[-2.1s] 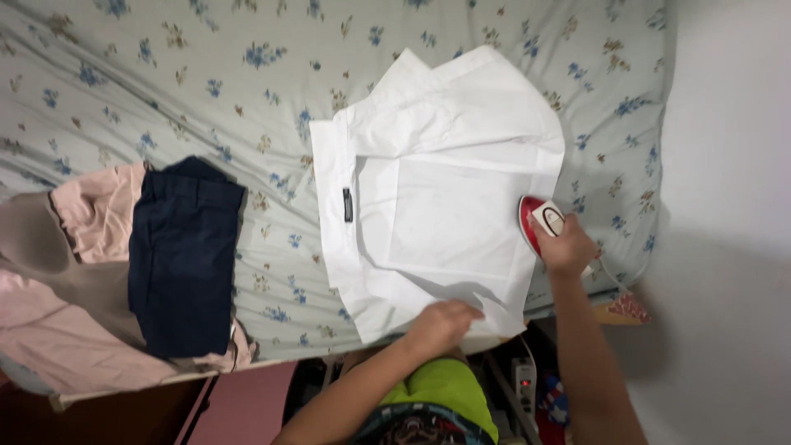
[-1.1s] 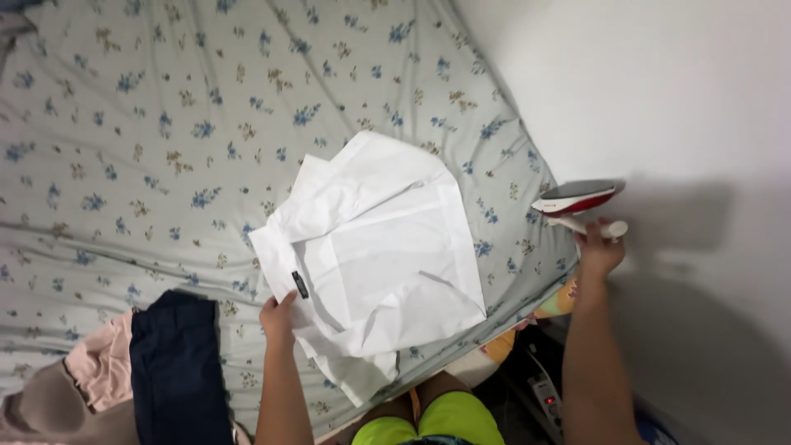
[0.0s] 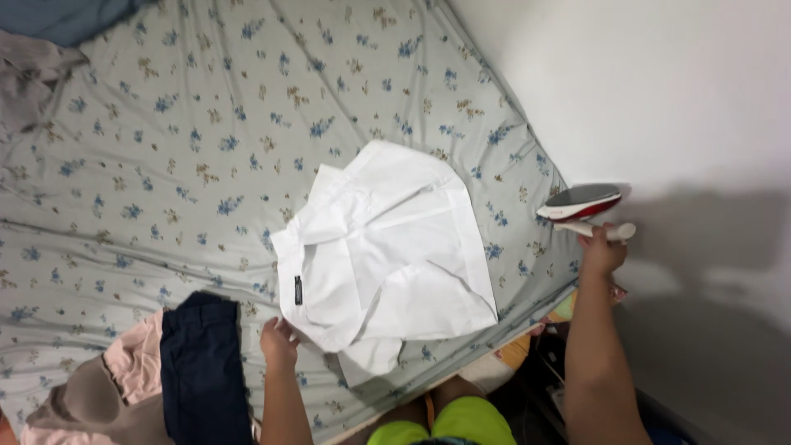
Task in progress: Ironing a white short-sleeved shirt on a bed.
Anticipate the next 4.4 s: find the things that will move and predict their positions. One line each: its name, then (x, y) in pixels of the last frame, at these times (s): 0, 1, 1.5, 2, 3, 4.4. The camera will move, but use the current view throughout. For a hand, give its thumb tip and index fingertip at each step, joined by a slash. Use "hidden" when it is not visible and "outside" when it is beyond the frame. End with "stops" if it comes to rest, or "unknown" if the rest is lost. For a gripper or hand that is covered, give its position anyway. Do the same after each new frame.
red and white iron: (585, 210) (596, 212) (592, 206) (589, 197) (589, 207) (600, 192)
left hand: (273, 316)/(277, 315) (344, 359)/(341, 359) (346, 360)/(343, 359) (346, 362)/(344, 368) (345, 363)/(344, 367) (316, 358)/(307, 333)
right hand: (600, 223)/(607, 220) (606, 225)/(616, 227) (586, 229)/(595, 227) (592, 212)/(612, 210) (601, 219)/(606, 219) (440, 292)/(451, 287)

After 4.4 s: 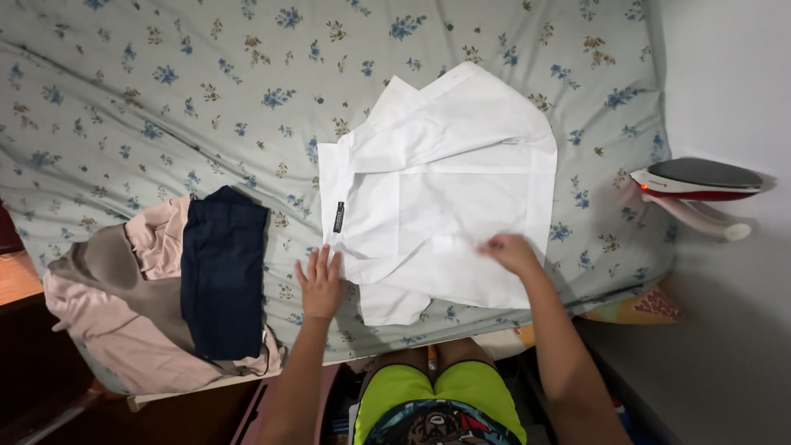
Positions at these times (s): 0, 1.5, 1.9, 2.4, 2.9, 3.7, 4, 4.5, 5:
white short-sleeved shirt: (439, 198) (432, 198) (428, 194) (420, 198) (430, 197) (432, 199) (430, 202) (422, 186) (420, 185)
left hand: (339, 277)/(335, 251) (324, 266)/(335, 268) (298, 237)/(295, 237) (331, 236)/(325, 230) (362, 284)/(351, 287) (351, 276)/(350, 284) (352, 277)/(348, 284) (319, 164)/(304, 132) (339, 176)/(343, 174)
right hand: (480, 246)/(492, 244) (526, 276)/(531, 280) (527, 277)/(532, 281) (513, 220)/(509, 201) (526, 294)/(537, 295) (530, 293)/(538, 296) (539, 304)/(545, 307) (509, 68)/(514, 73) (533, 148)/(527, 138)

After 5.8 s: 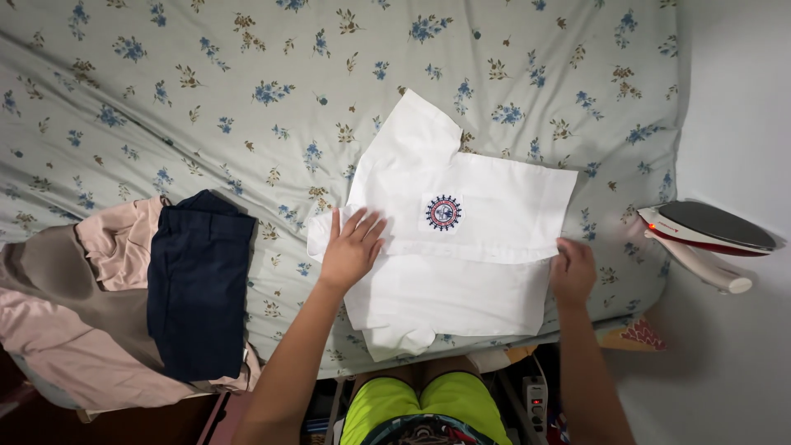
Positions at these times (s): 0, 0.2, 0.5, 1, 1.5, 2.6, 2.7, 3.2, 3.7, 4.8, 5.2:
white short-sleeved shirt: (445, 235) (446, 238) (444, 235) (443, 234) (445, 238) (427, 286) (421, 293) outside outside outside outside
left hand: (381, 241)/(384, 222) (379, 221)/(377, 199) (370, 196)/(349, 171) (337, 195)/(333, 183) (454, 379)/(456, 384) (496, 333)/(502, 320) (485, 345)/(492, 330) outside outside unknown
right hand: (558, 253)/(556, 241) (553, 244)/(558, 254) (534, 258)/(547, 258) (537, 257)/(540, 250) (540, 262)/(542, 255) (502, 289)/(528, 254) (507, 302)/(502, 276) outside outside unknown

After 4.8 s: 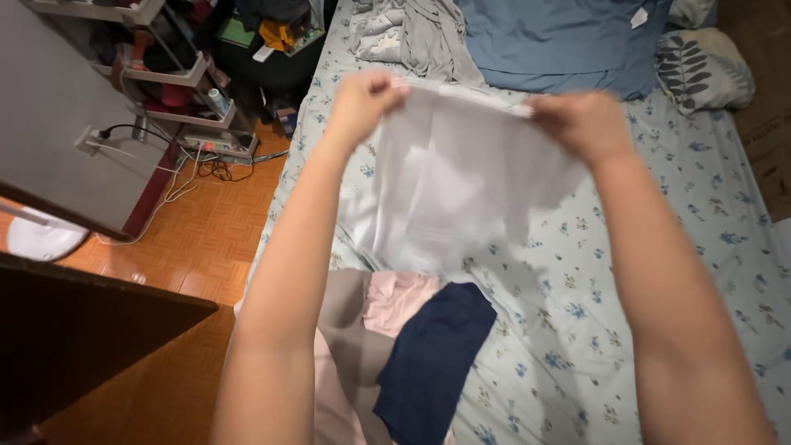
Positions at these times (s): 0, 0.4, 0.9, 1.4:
white short-sleeved shirt: (463, 173) (440, 125) (409, 212) (410, 223)
left hand: (406, 90)/(400, 93) (364, 185)/(364, 173) (350, 290)/(349, 284) (351, 297)/(345, 286)
right hand: (532, 120)/(530, 107) (480, 166)/(459, 165) (462, 266)/(472, 261) (481, 290)/(486, 293)

